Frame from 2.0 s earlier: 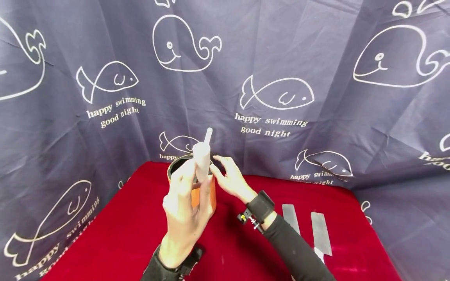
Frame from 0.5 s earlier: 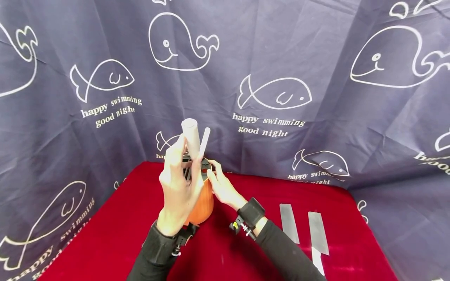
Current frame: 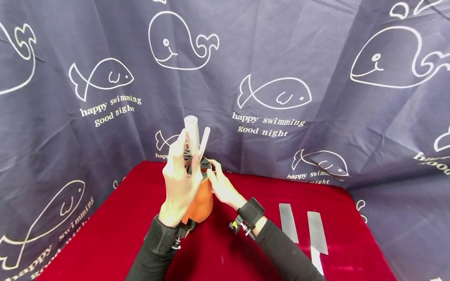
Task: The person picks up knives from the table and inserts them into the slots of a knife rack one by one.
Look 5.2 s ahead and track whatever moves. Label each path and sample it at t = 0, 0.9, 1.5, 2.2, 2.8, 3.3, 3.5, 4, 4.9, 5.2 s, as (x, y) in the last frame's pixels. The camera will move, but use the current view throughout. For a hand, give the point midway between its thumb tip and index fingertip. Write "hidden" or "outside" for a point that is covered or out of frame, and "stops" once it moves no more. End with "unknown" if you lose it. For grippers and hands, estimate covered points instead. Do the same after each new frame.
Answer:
white-handled kitchen knife: (193, 140) (197, 141) (196, 141) (199, 144) (201, 146) (200, 147) (199, 147) stops
left hand: (189, 144) (193, 144) (192, 144) (195, 147) (198, 150) (197, 152) (195, 153) (190, 153) (193, 154) (192, 149)

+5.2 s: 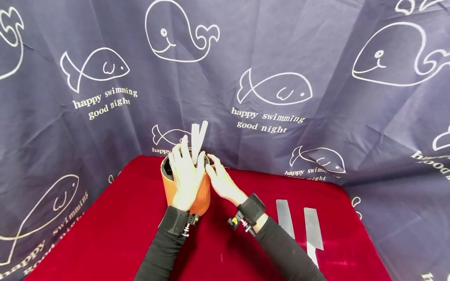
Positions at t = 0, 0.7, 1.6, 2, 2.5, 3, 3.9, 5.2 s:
left hand: (190, 145) (199, 144) (220, 187) (226, 208) (231, 225) (236, 236) (253, 254) (261, 266)
right hand: (203, 161) (222, 149) (247, 185) (249, 210) (249, 226) (254, 232) (275, 239) (286, 272)

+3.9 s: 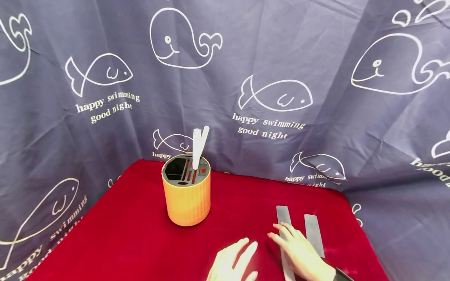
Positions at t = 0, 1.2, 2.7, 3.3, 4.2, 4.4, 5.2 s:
white-handled kitchen knife: (285, 226) (285, 226) (287, 221) (286, 213) (294, 206) (294, 205) (277, 201)
left hand: (255, 260) (263, 272) (253, 250) (246, 240) (248, 237) (249, 234) (255, 229)
right hand: (276, 245) (287, 280) (299, 243) (297, 223) (302, 209) (301, 208) (289, 204)

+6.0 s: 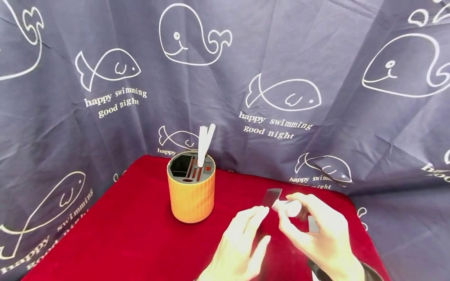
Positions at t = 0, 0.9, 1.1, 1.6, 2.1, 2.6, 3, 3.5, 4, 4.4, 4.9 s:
white-handled kitchen knife: (278, 205) (274, 211) (273, 211) (271, 215) (268, 221) (267, 227) (265, 233) (259, 234) (253, 232) (249, 226) (240, 217)
left hand: (268, 226) (271, 227) (271, 227) (270, 231) (270, 233) (268, 235) (263, 240) (255, 243) (252, 238) (248, 231) (241, 225)
right hand: (284, 208) (278, 219) (277, 220) (271, 227) (270, 231) (267, 238) (265, 244) (255, 243) (248, 238) (253, 229) (258, 207)

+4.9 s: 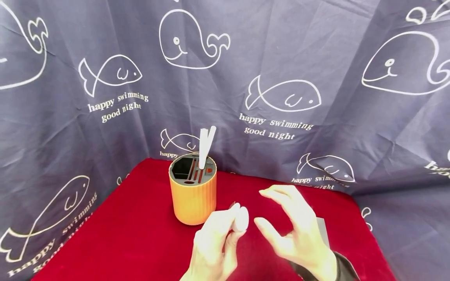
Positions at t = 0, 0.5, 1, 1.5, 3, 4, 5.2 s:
white-handled kitchen knife: (239, 217) (228, 207) (215, 198) (208, 188) (205, 160) (201, 159) (199, 158)
left hand: (240, 225) (229, 217) (217, 209) (212, 196) (206, 164) (201, 163) (198, 161)
right hand: (257, 207) (253, 187) (244, 176) (234, 171) (215, 176) (211, 173) (209, 172)

